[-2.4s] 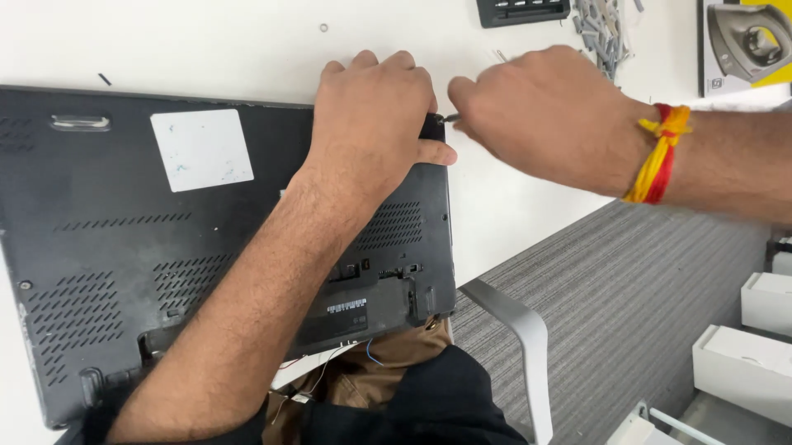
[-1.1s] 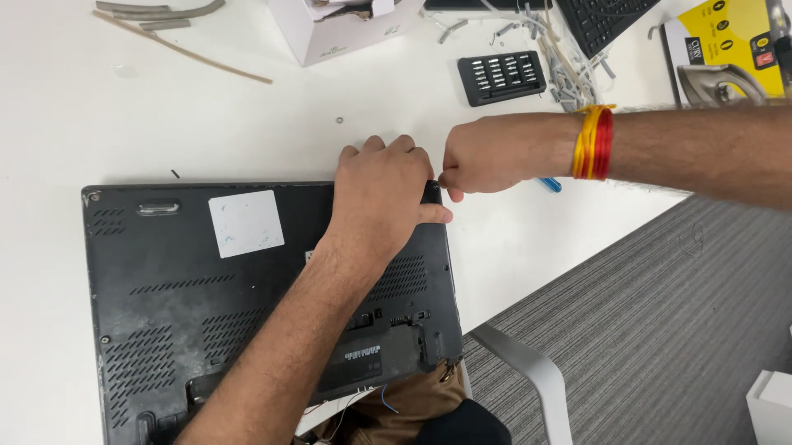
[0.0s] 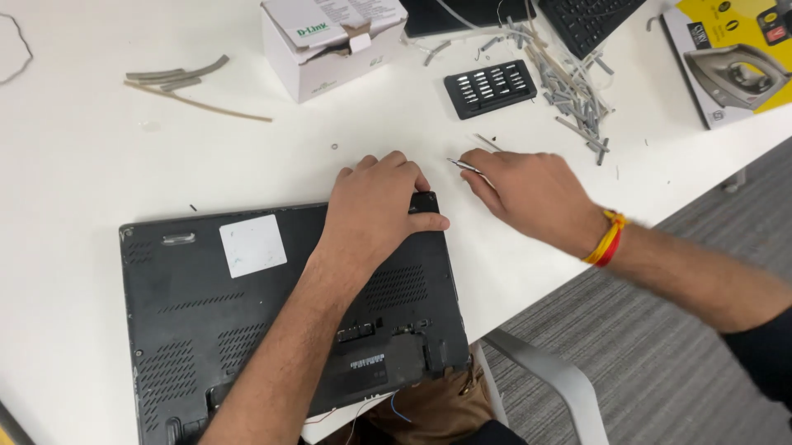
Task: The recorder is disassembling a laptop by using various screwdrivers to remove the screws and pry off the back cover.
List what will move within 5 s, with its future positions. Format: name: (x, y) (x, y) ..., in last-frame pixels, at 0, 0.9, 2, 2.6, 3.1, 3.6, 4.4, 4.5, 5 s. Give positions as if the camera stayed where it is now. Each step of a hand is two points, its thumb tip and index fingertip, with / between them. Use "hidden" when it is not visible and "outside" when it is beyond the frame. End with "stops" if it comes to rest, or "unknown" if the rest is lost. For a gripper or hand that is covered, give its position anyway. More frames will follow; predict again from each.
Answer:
black laptop back cover: (287, 316) (388, 257) (430, 249) (471, 253) (420, 253) (419, 256) (402, 261) (397, 258) (329, 272)
laptop body with motherboard: (291, 319) (386, 263) (434, 262) (473, 260) (429, 259) (433, 261) (430, 265) (427, 263) (367, 257)
silver precision screwdriver: (476, 172) (462, 152) stops
blue-handled screwdriver: (497, 147) (671, 174) (575, 235) (573, 232) (569, 229) (558, 230) (581, 234) (594, 236) (609, 203)
left hand: (442, 230)/(415, 195) (420, 377)/(475, 266) (446, 339)/(454, 273) (487, 351)/(487, 243) (482, 215)/(471, 156) (482, 216)/(474, 159) (483, 220)/(476, 164) (483, 222)/(478, 165) (259, 248)/(176, 203)
right hand: (466, 181)/(466, 163) (561, 192)/(568, 187) (528, 246)/(519, 237) (513, 250)/(520, 222) (505, 244)/(514, 230) (512, 229)/(491, 234) (529, 240)/(510, 243) (533, 245)/(523, 242) (543, 213)/(536, 198)

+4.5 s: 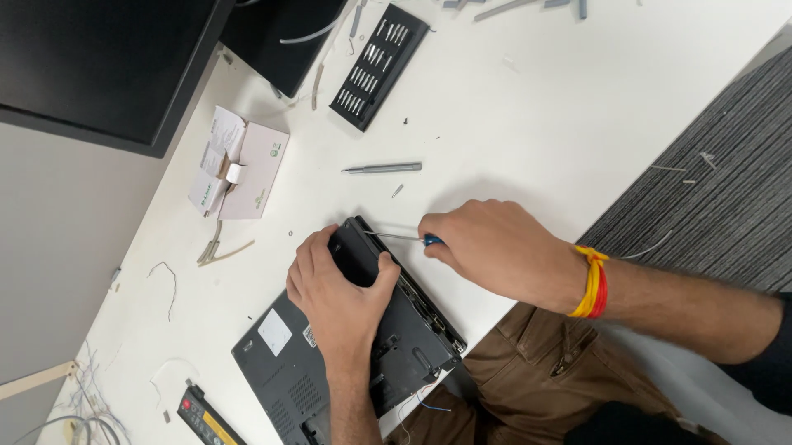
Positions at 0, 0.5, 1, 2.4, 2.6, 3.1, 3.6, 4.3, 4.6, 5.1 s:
black laptop back cover: (340, 341) (342, 355) (334, 325) (315, 333) (318, 334) (315, 324) (283, 353) (303, 341) (334, 333) (334, 311)
laptop body with motherboard: (349, 341) (316, 341) stops
blue-handled screwdriver: (423, 239) (434, 197) (483, 132) (452, 120) (487, 103) (414, 38) (429, 39) stops
left hand: (382, 259)/(330, 228) (270, 390)/(229, 391) (316, 439)/(252, 401) outside/(255, 414) (260, 444)/(254, 415) outside/(269, 433) outside/(190, 444) outside outside/(263, 429) (290, 414)/(287, 401)
right hand: (429, 251)/(435, 241) (417, 209)/(399, 202) (437, 184)/(435, 171) (383, 207)/(371, 204) (410, 169)/(430, 178) (338, 131)/(335, 117) (354, 360)/(300, 301) (348, 292)/(317, 238) (372, 274)/(379, 234) (348, 247)/(350, 215)

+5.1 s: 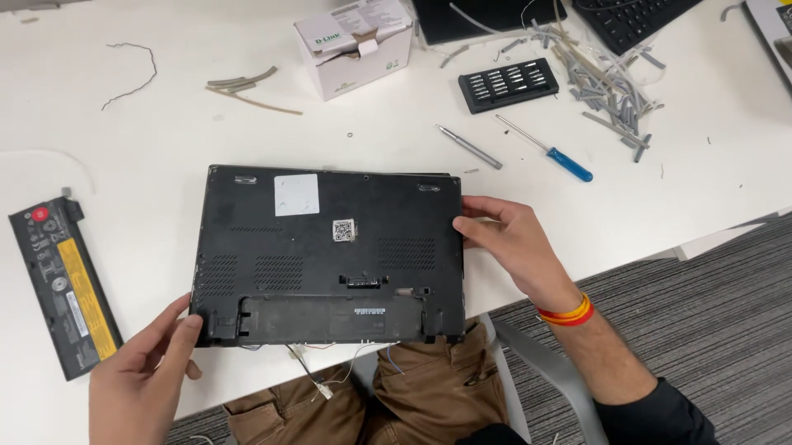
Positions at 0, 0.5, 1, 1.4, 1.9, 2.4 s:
black laptop back cover: (330, 256) (328, 252) (238, 333) (308, 314) (308, 311) (299, 317)
left hand: (191, 324)/(185, 306) (185, 318)/(175, 305) (95, 328)/(95, 313) unknown
right hand: (461, 222)/(458, 200) (467, 219)/(463, 193) (428, 275)/(409, 233) (436, 236)/(410, 223) (447, 230)/(428, 220) (446, 232)/(425, 223)

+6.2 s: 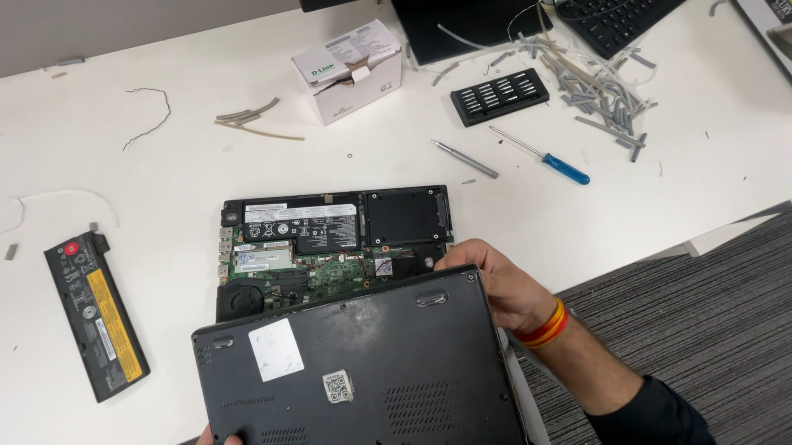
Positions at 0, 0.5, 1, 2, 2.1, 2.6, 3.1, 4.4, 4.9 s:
black laptop back cover: (353, 389) (337, 396) (295, 381) (28, 180) (65, 155) (124, 63) outside outside outside
right hand: (472, 273)/(446, 275) (463, 273)/(440, 274) (435, 248)/(413, 248) (240, 102)/(235, 113) (267, 102)/(251, 97) (290, 96)/(276, 63) (163, 71)/(152, 33) (45, 251)/outside outside

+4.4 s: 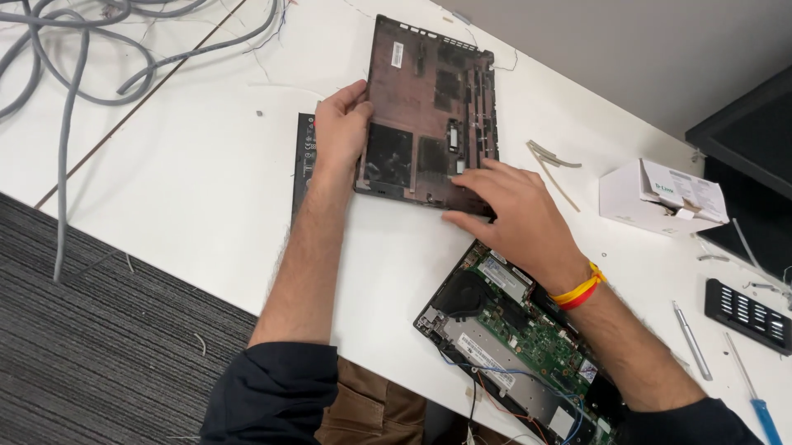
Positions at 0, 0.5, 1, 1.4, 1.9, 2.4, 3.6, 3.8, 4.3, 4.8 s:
black laptop back cover: (427, 117) (423, 112) (427, 115) (425, 111) (433, 93) (433, 107) (490, 114) (529, 109) (508, 122) (501, 141)
black laptop battery with yellow label: (307, 173) (307, 173) (307, 173) (307, 173) (307, 173) (307, 173) (307, 173) (307, 173) (335, 183) (289, 143)
left hand: (367, 105)/(363, 82) (366, 102)/(364, 79) (370, 104)/(367, 80) (366, 108)/(363, 81) (364, 89)/(360, 61) (374, 100)/(363, 68) (340, 117)/(350, 95) (326, 109)/(336, 75) (367, 223)/(306, 161) (294, 194)/(256, 141)
right hand: (451, 216)/(461, 178) (401, 186)/(412, 137) (392, 198)/(401, 160) (433, 160)/(436, 122) (499, 121)/(486, 136) (496, 128)/(485, 145) (554, 162)/(535, 175) (569, 159)/(542, 170) (574, 151)/(555, 168) (566, 154)/(553, 174)

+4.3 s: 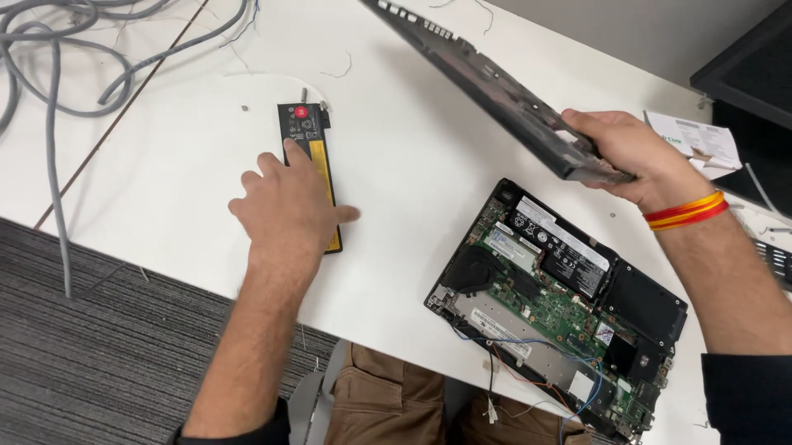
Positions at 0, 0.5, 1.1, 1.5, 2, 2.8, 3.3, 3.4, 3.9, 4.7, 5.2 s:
black laptop back cover: (495, 93) (489, 114) (469, 155) (519, 188) (460, 217) (386, 204) (390, 198) (389, 200) (398, 210) (405, 199) (443, 199)
black laptop battery with yellow label: (311, 176) (260, 137) (227, 127) (228, 175) stops
left hand: (354, 214)/(284, 154) (275, 190)/(229, 138) (252, 178)/(196, 138) (395, 181)/(369, 121) (357, 77)/(351, 45) (356, 137)/(353, 118) (344, 143)/(345, 129) (343, 145)/(345, 132) (348, 152)/(355, 144) (345, 130)/(339, 121) (340, 290)/(345, 274)
right hand: (568, 118)/(548, 138) (559, 122)/(547, 144) (557, 193)/(537, 204) (596, 231)/(573, 237) (541, 254)/(519, 255) (479, 298)/(479, 268) (486, 297)/(478, 283) (476, 303)/(469, 289) (455, 329)/(451, 315) (441, 314)/(441, 304) (403, 314)/(400, 290)

